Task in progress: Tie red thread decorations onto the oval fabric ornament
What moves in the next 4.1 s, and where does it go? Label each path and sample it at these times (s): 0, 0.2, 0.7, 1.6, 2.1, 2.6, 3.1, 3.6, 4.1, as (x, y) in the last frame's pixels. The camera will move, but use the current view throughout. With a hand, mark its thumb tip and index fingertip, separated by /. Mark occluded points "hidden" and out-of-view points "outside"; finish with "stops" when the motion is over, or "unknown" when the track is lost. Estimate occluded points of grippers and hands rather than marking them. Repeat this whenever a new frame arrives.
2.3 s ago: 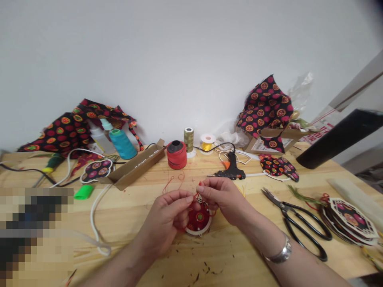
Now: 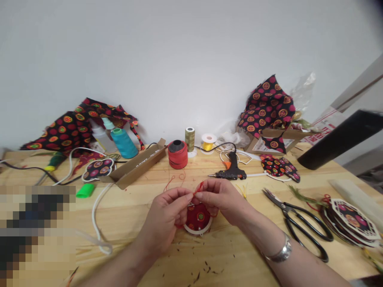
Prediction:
left hand: (193, 193)/(195, 198) (193, 193)/(193, 198) (193, 194)/(193, 199) (195, 196)/(197, 202) (199, 198)/(199, 207) (197, 195)/(197, 205) (198, 197)/(199, 208) (195, 195)/(198, 208) (197, 196)/(196, 206)

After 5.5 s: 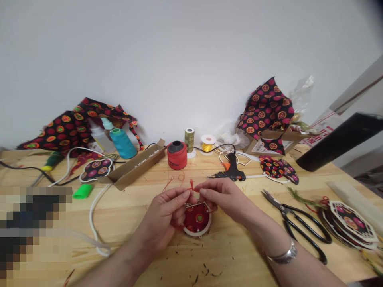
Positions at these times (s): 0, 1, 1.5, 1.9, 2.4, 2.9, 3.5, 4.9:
left hand: (192, 193)/(194, 198) (193, 193)/(189, 190) (192, 192)/(189, 190) (192, 193)/(190, 191) (192, 192)/(189, 190) (192, 192)/(189, 189) (193, 193)/(191, 191) (195, 195)/(193, 192)
right hand: (199, 192)/(194, 194) (192, 197)/(197, 205) (193, 197)/(197, 205) (192, 200)/(196, 205) (193, 197)/(198, 204) (196, 194)/(200, 199) (201, 182)/(195, 190) (193, 198)/(191, 192)

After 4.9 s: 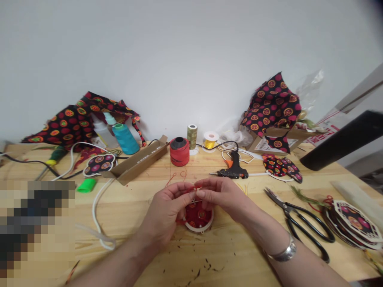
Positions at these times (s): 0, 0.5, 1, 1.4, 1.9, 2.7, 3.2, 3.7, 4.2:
right hand: (196, 194)/(194, 189) (196, 195)/(196, 195) (198, 190)/(201, 192) (202, 182)/(197, 186) (197, 193)/(198, 191) (205, 176)/(198, 193) (197, 195)/(200, 195) stops

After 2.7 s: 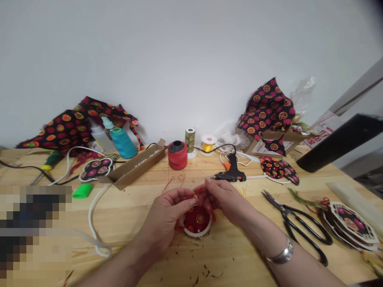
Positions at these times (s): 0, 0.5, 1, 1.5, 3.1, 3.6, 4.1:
red knotted cord: (199, 194) (197, 193) (197, 193) (198, 193) (208, 185) (213, 191) (205, 198)
left hand: (198, 198)/(196, 196) (197, 198)/(196, 196) (200, 199)/(198, 197) (200, 200)/(197, 198) (198, 203)/(200, 222) unknown
right hand: (202, 179)/(196, 197) (195, 199)/(198, 199) (197, 195)/(199, 197) (195, 196)/(197, 197) (219, 166)/(223, 177) (218, 167)/(221, 177) (200, 190)/(201, 193)

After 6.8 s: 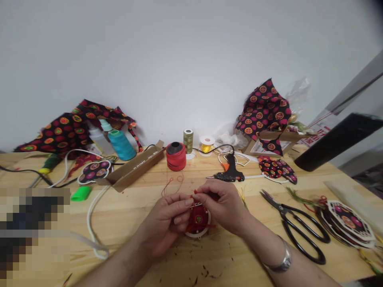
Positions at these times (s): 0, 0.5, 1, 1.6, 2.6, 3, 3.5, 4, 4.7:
red knotted cord: (194, 195) (194, 196) (202, 188) (206, 186) (203, 178) (199, 196) (197, 197) (197, 195) (198, 194)
left hand: (195, 201)/(195, 204) (194, 206)/(196, 209) (197, 208)/(197, 224) (199, 205)/(198, 222) (174, 187)/(179, 190) (180, 193)/(184, 178) (190, 200)/(196, 205) (199, 207)/(199, 214) (198, 208)/(201, 214)
right hand: (197, 195)/(195, 199) (198, 192)/(198, 196) (209, 175)/(210, 179) (213, 171)/(214, 175) (214, 170)/(217, 178) (200, 192)/(203, 194) (196, 192)/(198, 196) (197, 189)/(199, 192) (200, 185)/(206, 193)

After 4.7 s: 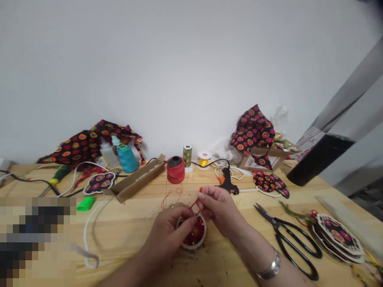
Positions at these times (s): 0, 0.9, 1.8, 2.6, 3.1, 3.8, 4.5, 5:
red knotted cord: (195, 203) (196, 219) (192, 217) (190, 207) stops
left hand: (196, 217)/(198, 224) (188, 201)/(198, 200) (195, 210)/(197, 217) (192, 207)/(195, 211) (190, 206)/(193, 211) (189, 202)/(189, 207) (186, 202)/(180, 211) (190, 205)/(191, 210)
right hand: (197, 194)/(202, 203) (190, 209)/(198, 212) (190, 207)/(195, 210) (189, 203)/(190, 213) (189, 211)/(188, 208) (192, 210)/(191, 218) (178, 263)/(184, 264) (187, 204)/(186, 202)

